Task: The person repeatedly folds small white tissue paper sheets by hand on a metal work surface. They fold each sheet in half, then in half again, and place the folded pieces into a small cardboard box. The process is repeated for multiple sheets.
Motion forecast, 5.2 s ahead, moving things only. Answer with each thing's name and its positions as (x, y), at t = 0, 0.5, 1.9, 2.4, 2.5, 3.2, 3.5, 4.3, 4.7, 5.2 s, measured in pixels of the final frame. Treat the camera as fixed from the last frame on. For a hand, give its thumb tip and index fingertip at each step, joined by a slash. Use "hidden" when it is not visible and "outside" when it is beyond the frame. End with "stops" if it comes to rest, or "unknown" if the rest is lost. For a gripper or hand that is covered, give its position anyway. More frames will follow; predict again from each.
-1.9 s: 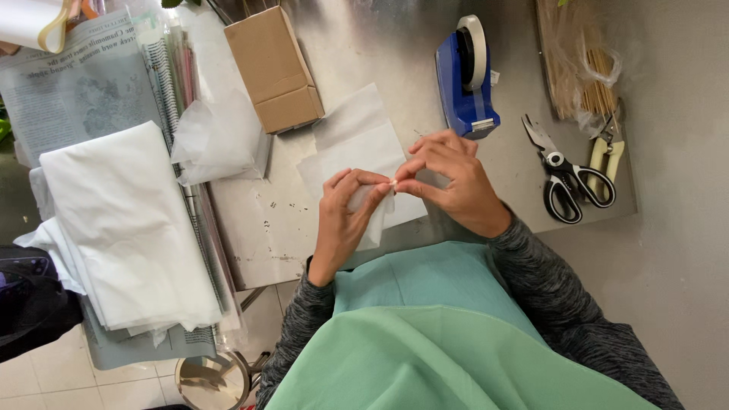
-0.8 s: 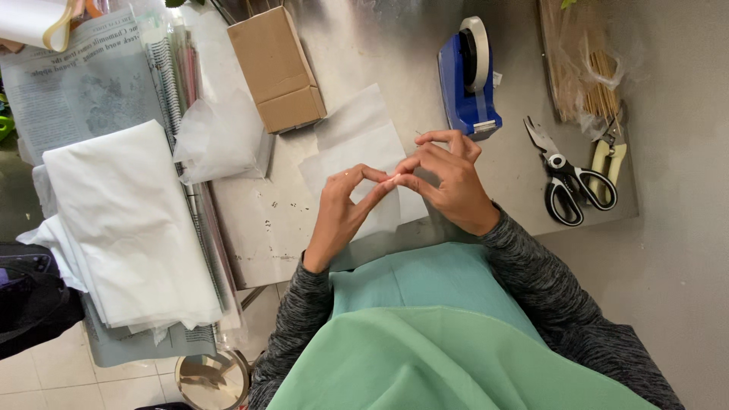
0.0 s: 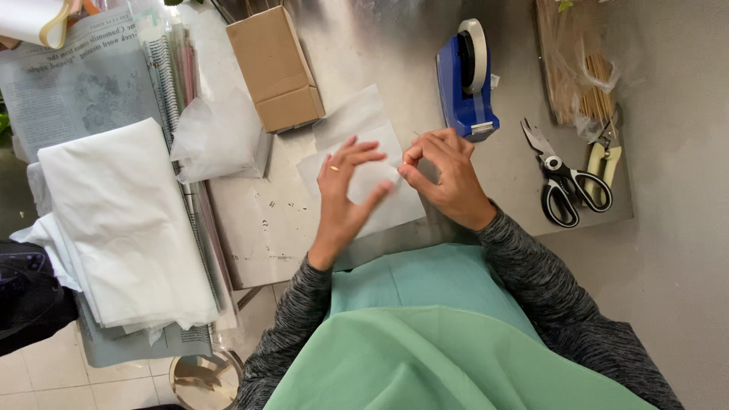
white tissue paper sheet: (371, 186) (371, 218) (353, 227) (366, 196) (368, 215) (360, 147) (343, 164) (201, 135) (219, 144) (210, 150)
left hand: (394, 185)/(384, 157) (391, 188)/(395, 183) (386, 196)/(386, 203) (389, 175)/(385, 172) (392, 180)/(387, 177) (398, 188)/(393, 171) (372, 170)/(378, 173) (211, 151)/(178, 145) (224, 155)/(205, 148) (204, 155)/(173, 152)
right hand: (399, 167)/(406, 169) (396, 185)/(396, 180) (388, 191)/(391, 189) (390, 169)/(397, 169) (393, 168)/(394, 171) (408, 150)/(411, 168) (388, 161)/(396, 184) (359, 218)/(359, 211) (376, 192)/(372, 195) (387, 178)/(386, 180)

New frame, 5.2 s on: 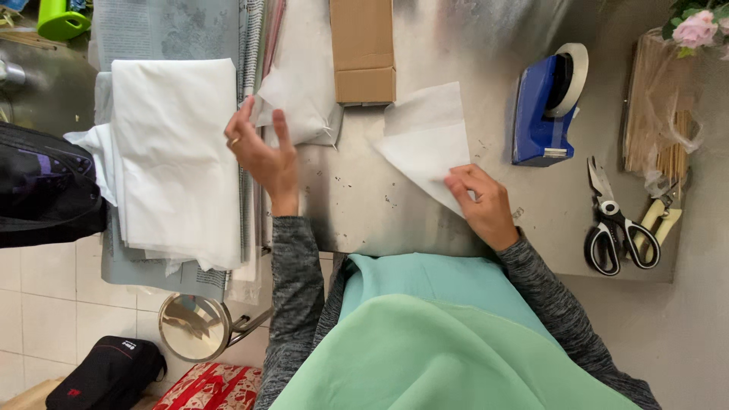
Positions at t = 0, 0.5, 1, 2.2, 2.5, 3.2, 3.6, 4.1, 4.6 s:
white tissue paper sheet: (426, 163) (434, 154) (456, 168) (425, 181) (427, 164) (432, 169) (414, 169) (416, 167) (434, 140)
left hand: (280, 109)/(250, 98) (426, 184)/(406, 171) (398, 196)/(373, 173) (381, 167)/(428, 169) (362, 166)/(426, 169) (378, 178)/(425, 181) (360, 169)/(423, 157) (422, 184)/(422, 165) (417, 141)/(416, 127)
right hand: (446, 180)/(443, 181) (432, 194)/(447, 186) (509, 146)/(514, 151) (422, 215)/(400, 191) (441, 197)/(420, 170) (442, 206)/(418, 178) (437, 189)/(435, 205) (438, 183)/(447, 197) (443, 177)/(441, 174)

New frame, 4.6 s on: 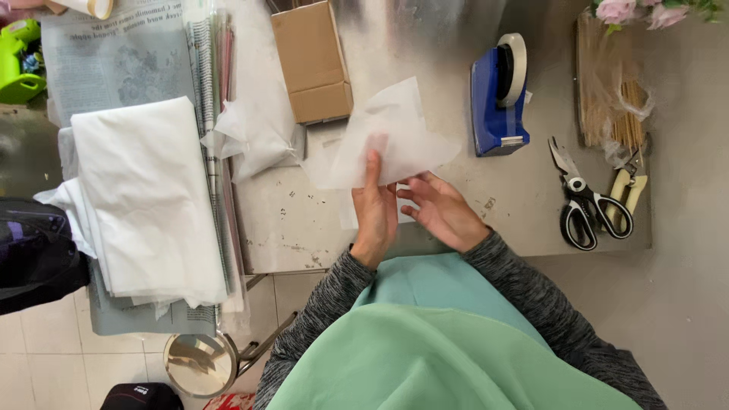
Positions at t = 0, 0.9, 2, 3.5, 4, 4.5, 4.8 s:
white tissue paper sheet: (385, 148) (398, 159) (412, 179) (409, 227) (398, 198) stops
left hand: (374, 150)/(373, 136) (331, 167)/(308, 147) (380, 176)/(381, 175) (426, 187)/(431, 214) (420, 178)/(422, 179) (420, 198)/(416, 194) (421, 193)/(414, 193)
right hand: (408, 180)/(406, 177) (414, 171)/(418, 179) (451, 166)/(452, 167) (429, 185)/(436, 178) (438, 170)/(439, 157) (424, 193)/(434, 189) (428, 196)/(431, 189)

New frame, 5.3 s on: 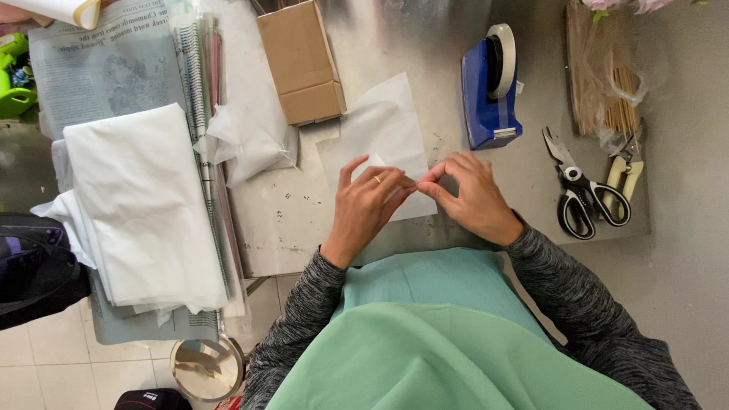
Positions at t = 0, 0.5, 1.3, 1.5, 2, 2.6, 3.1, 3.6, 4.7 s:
white tissue paper sheet: (382, 182) (350, 202) (330, 195) (349, 195) (384, 204) (413, 213) (414, 210) (410, 235) (395, 247)
left hand: (409, 188)/(409, 185) (349, 167)/(354, 171) (310, 166)/(313, 168) (333, 165)/(336, 169) (388, 169)/(391, 168) (414, 176)/(418, 175) (421, 185)/(421, 177) (424, 201)/(427, 201) (422, 211)/(426, 215)
right hand: (420, 185)/(428, 185) (527, 115)/(539, 108) (511, 141)/(516, 154) (507, 147)/(509, 160) (490, 180)/(490, 167) (425, 179)/(444, 149) (423, 175)/(435, 153) (427, 203)/(423, 193) (427, 207)/(425, 199)

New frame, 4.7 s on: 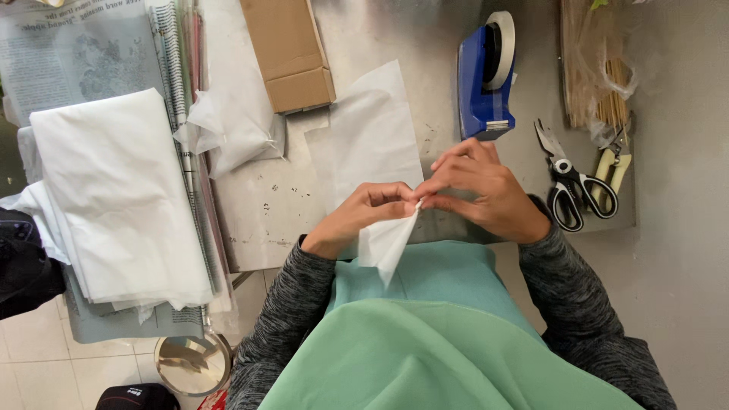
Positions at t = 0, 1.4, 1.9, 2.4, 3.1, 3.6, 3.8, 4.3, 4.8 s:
white tissue paper sheet: (387, 243) (393, 189) (409, 213) (396, 223) (366, 220) (377, 185) (379, 185) (349, 165) (214, 127)
left hand: (415, 206)/(419, 211) (401, 173)/(400, 154) (419, 179)/(414, 177) (408, 182)/(408, 177) (415, 184)/(414, 199) (398, 187)/(425, 187) (418, 186)/(410, 150) (363, 175)/(361, 171) (238, 141)/(181, 140)
right hand: (421, 203)/(418, 194) (422, 172)/(433, 173) (421, 172)/(425, 172) (412, 173)/(417, 172) (414, 180)/(412, 180) (425, 162)/(423, 166) (424, 156)/(419, 168) (383, 179)/(388, 187) (365, 213)/(366, 196)

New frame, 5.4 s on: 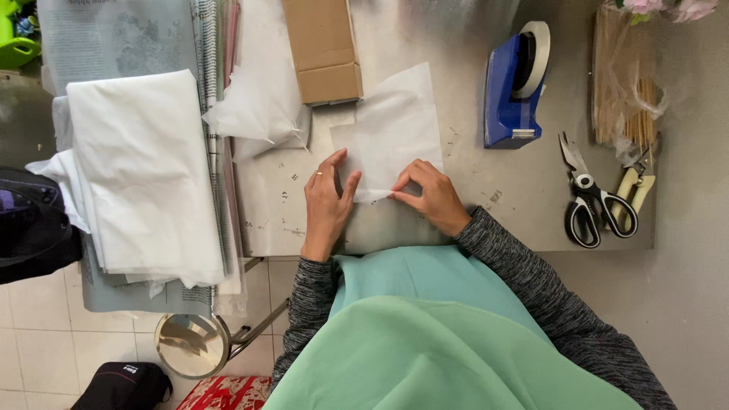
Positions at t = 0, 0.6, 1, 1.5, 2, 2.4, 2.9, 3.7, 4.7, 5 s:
white tissue paper sheet: (399, 134) (486, 94) (518, 79) (404, 158) (419, 162) (411, 167) (395, 170) (409, 158) (405, 151) (408, 150)
left hand: (358, 171)/(344, 150) (375, 199)/(373, 171) (376, 175)/(389, 157) (365, 161)/(405, 167) (417, 188)/(386, 137) (391, 169)/(399, 143) (352, 156)/(391, 139) (371, 178)/(388, 156) (386, 174)/(385, 137) (388, 169)/(388, 161)
right hand: (390, 196)/(396, 189) (553, 103)/(551, 103) (492, 143)/(500, 146) (391, 222)/(372, 196) (416, 221)/(403, 207) (413, 237)/(414, 226) (401, 220)/(385, 203) (435, 136)/(432, 140) (468, 145)/(468, 113) (420, 173)/(429, 156)

